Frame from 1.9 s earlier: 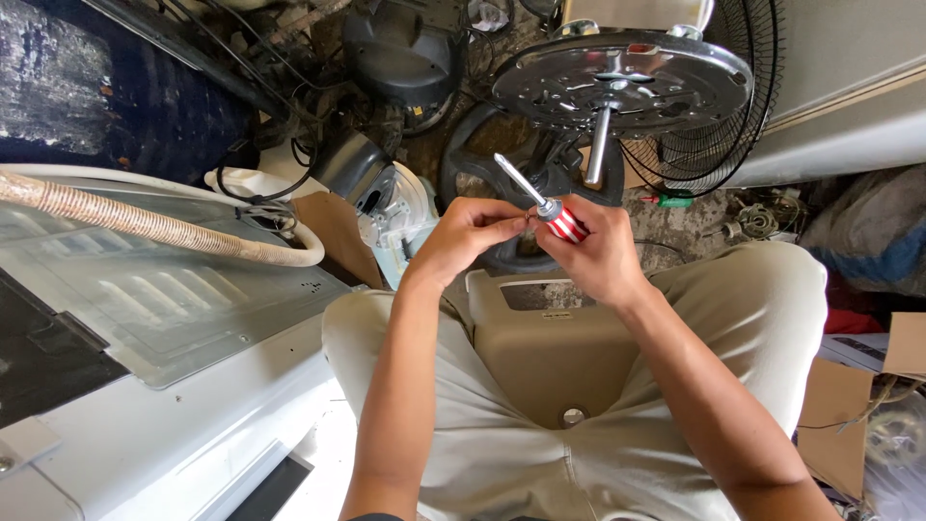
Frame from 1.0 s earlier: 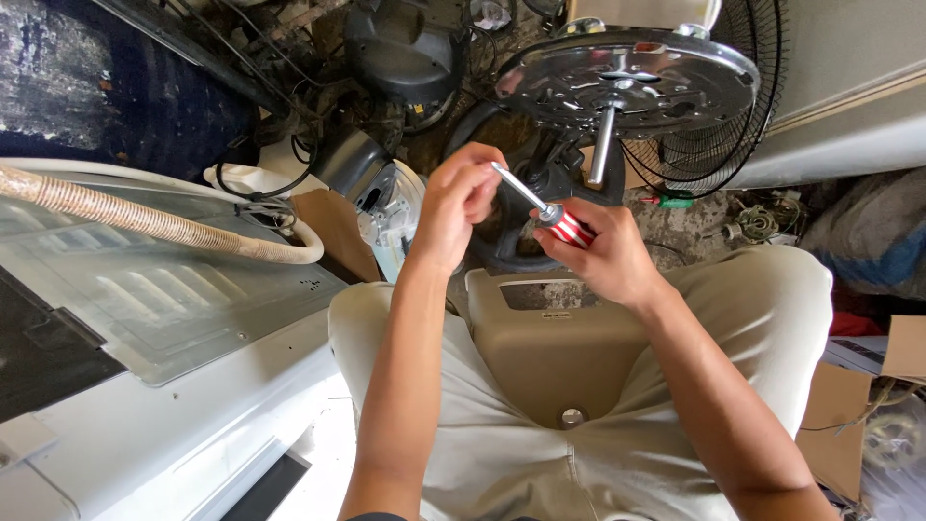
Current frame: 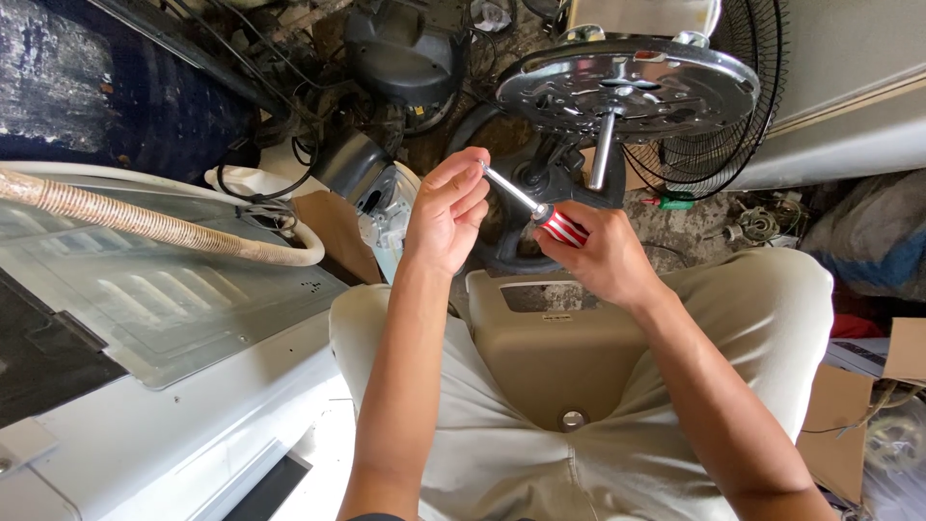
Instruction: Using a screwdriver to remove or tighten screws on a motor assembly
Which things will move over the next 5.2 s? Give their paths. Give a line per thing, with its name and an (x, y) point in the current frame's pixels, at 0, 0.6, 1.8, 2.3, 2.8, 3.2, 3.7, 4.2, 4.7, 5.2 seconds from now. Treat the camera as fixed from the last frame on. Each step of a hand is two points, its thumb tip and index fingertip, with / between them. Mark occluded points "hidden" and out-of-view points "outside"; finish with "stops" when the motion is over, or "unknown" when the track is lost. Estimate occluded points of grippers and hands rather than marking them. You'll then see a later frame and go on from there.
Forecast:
screwdriver with stars-and-stripes handle: (550, 219) (551, 219) (583, 253) (577, 242) (585, 240) (598, 238) (597, 232) (598, 232) (585, 230) (584, 226)
small silver screw: (480, 162) (480, 158) hidden hidden hidden (611, 111) (613, 107) stops
left hand: (477, 166)/(484, 146) (476, 164)/(485, 145) (585, 149)/(611, 137) (582, 132)/(612, 124) (597, 129)/(612, 138) (600, 119)/(605, 138) (600, 119)/(609, 136) (601, 114)/(600, 141) (601, 120)/(606, 126) (601, 110)/(611, 127)
right hand: (542, 235)/(547, 226) (541, 239)/(546, 224) (565, 278)/(554, 267) (561, 261)/(545, 256) (584, 261)/(550, 247) (590, 272)/(568, 254) (595, 262)/(570, 251) (618, 252)/(566, 237) (602, 245)/(564, 252) (589, 256)/(553, 253)

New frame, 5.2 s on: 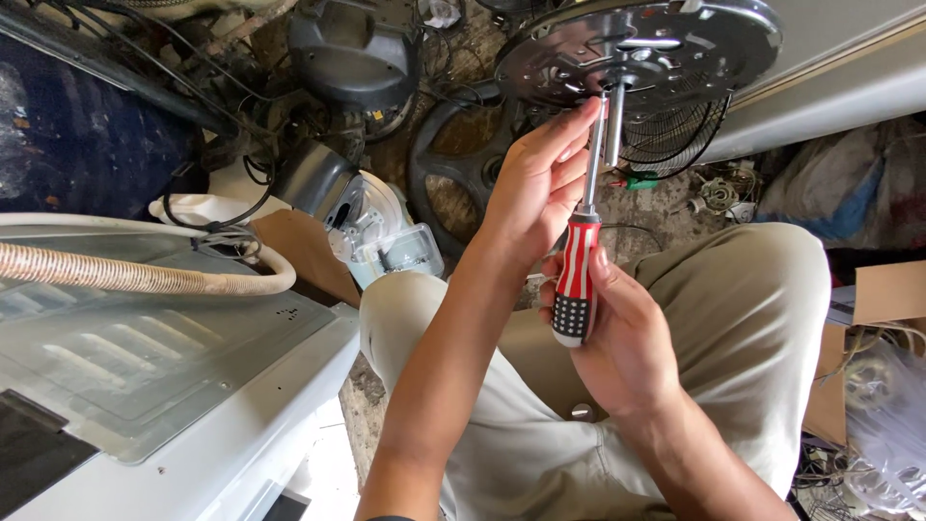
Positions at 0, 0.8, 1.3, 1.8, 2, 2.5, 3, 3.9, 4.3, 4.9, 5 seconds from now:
left hand: (593, 103)/(603, 120) (588, 107)/(598, 125) (598, 123)/(610, 121) (595, 109)/(594, 130) (591, 105)/(602, 125) (602, 125)/(635, 133) (598, 126)/(612, 148) (601, 148)/(619, 152) (607, 145)/(608, 162) (617, 171)/(597, 191) (615, 168)/(602, 192)
right hand: (595, 255)/(554, 255) (608, 257)/(571, 253) (600, 264)/(573, 258) (603, 269)/(573, 257) (608, 257)/(560, 260) (604, 255)/(557, 262) (615, 252)/(562, 257) (607, 262)/(567, 258) (613, 255)/(582, 270) (598, 248)/(562, 251) (612, 243)/(569, 252)

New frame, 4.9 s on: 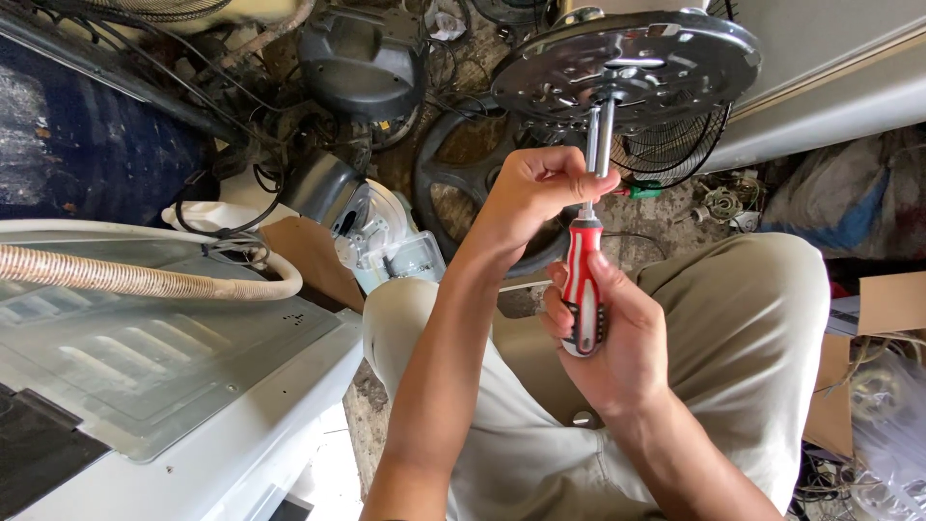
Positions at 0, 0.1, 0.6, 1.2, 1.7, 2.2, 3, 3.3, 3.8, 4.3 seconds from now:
screwdriver with stars-and-stripes handle: (586, 229) (589, 229) (587, 230) (591, 230) (593, 228) (592, 245) (552, 264) (541, 273) stops
small silver screw: hidden hidden hidden hidden hidden hidden (497, 193) (474, 194) stops
left hand: (616, 179)/(597, 199) (613, 176)/(602, 200) (617, 192)/(592, 208) (608, 194)/(603, 206) (608, 188)/(608, 199) (547, 161)/(589, 184) (484, 140)/(506, 149) (448, 140)/(480, 129) (448, 138)/(487, 126) (447, 139)/(489, 127)
right hand: (598, 254)/(563, 256) (611, 249)/(569, 258) (582, 263)/(560, 242) (596, 261)/(559, 266) (610, 255)/(568, 267) (595, 275)/(563, 288) (560, 295)/(547, 278) (549, 305)/(552, 279) (556, 301)/(557, 271) (553, 299)/(557, 266)

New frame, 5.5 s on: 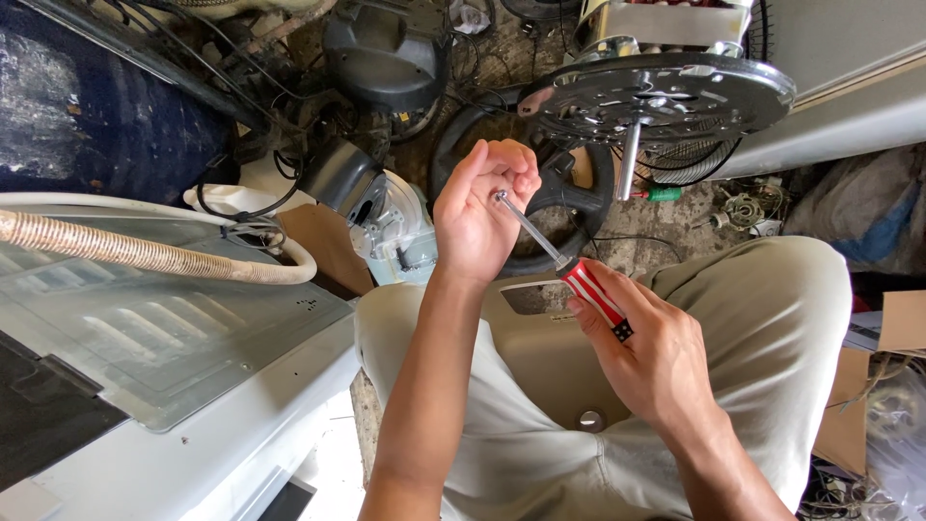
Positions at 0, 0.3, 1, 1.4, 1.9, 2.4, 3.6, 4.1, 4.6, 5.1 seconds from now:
screwdriver with stars-and-stripes handle: (570, 269) (573, 268) (573, 267) (574, 269) (573, 272) (581, 272) (586, 271) (590, 271) (644, 271) (693, 265)
small silver screw: (499, 195) (507, 191) (506, 195) (506, 196) (502, 198) hidden (513, 197) (521, 192) (589, 181) (658, 154)
left hand: (483, 147)/(523, 170) (489, 141)/(517, 166) (518, 139)/(519, 191) (509, 135)/(515, 192) (501, 132)/(508, 189) (513, 146)/(514, 196) (514, 140)/(530, 188) (506, 133)/(522, 186) (565, 154)/(592, 173) (627, 178)/(655, 169)
right hand: (579, 304)/(585, 268) (582, 302)/(588, 268) (584, 303)/(587, 268) (584, 304)/(587, 270) (586, 308)/(588, 271) (592, 306)/(600, 267) (598, 308)/(601, 267) (599, 310)/(605, 272) (644, 308)/(657, 272) (684, 302)/(705, 265)

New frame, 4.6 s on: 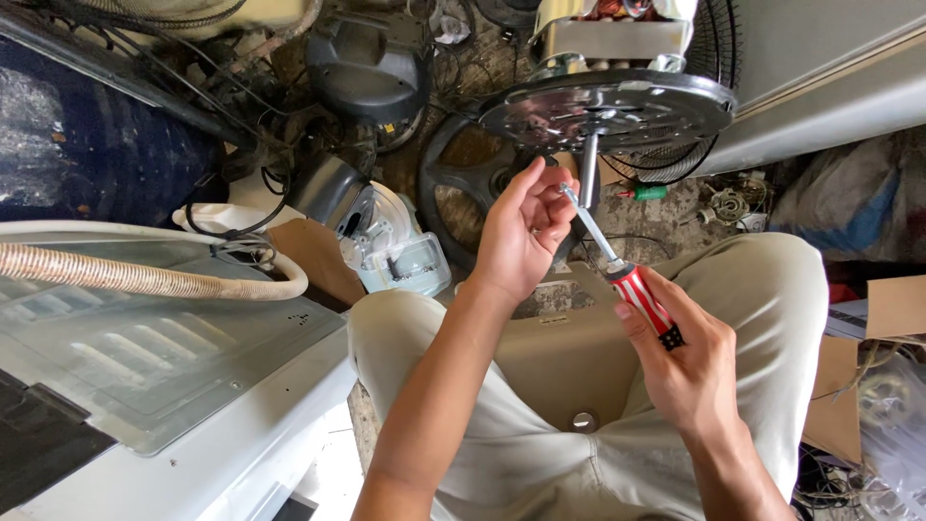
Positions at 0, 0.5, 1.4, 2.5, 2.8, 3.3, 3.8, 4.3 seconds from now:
screwdriver with stars-and-stripes handle: (622, 274) (668, 266) (652, 282) (648, 273) (637, 270) (632, 268) (636, 261) (629, 255)
small silver screw: (564, 188) (628, 160) (610, 183) (611, 173) (614, 161) (636, 137) (638, 126) (640, 119)
left hand: (539, 162)/(567, 180) (599, 184)/(626, 174) (603, 185)/(613, 181) (600, 178)/(612, 163) (602, 170)/(619, 160) (619, 157)/(639, 150) (624, 151)/(639, 139) (627, 138)/(646, 132)
right hand: (623, 310)/(635, 275) (661, 303)/(680, 265) (650, 317)/(666, 278) (646, 308)/(654, 275) (636, 312)/(637, 277) (627, 313)/(616, 283) (651, 303)/(600, 281) (632, 303)/(609, 290)

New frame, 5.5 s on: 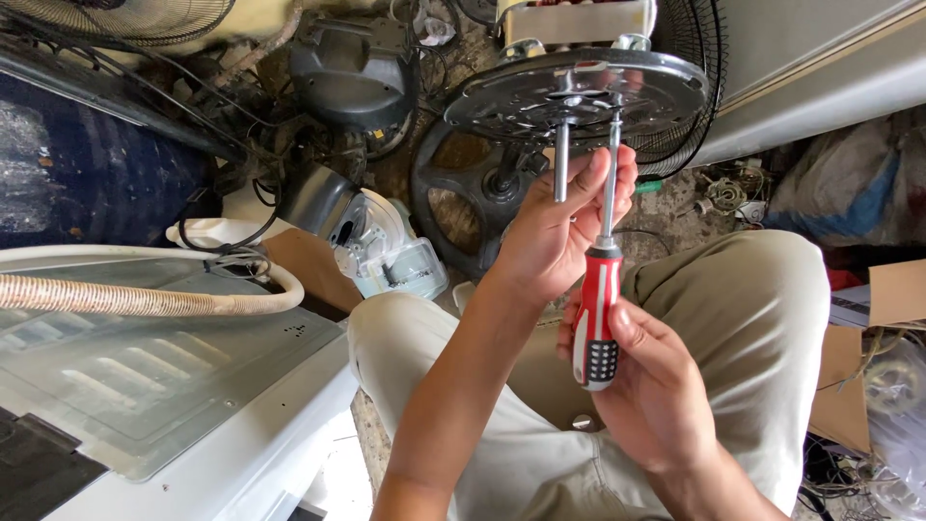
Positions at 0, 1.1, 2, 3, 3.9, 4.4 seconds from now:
screwdriver with stars-and-stripes handle: (603, 256) (608, 255) (622, 261) (626, 252) stops
left hand: (604, 162)/(629, 156) (608, 173)/(630, 173) (618, 196)/(640, 180) (610, 209)/(643, 169) (610, 195)/(629, 190) (615, 195)/(633, 187)
right hand: (614, 311)/(576, 308) (619, 324)/(582, 312) (653, 308)/(602, 312) (652, 312)/(606, 293) (652, 324)/(593, 309) (645, 309)/(597, 299)

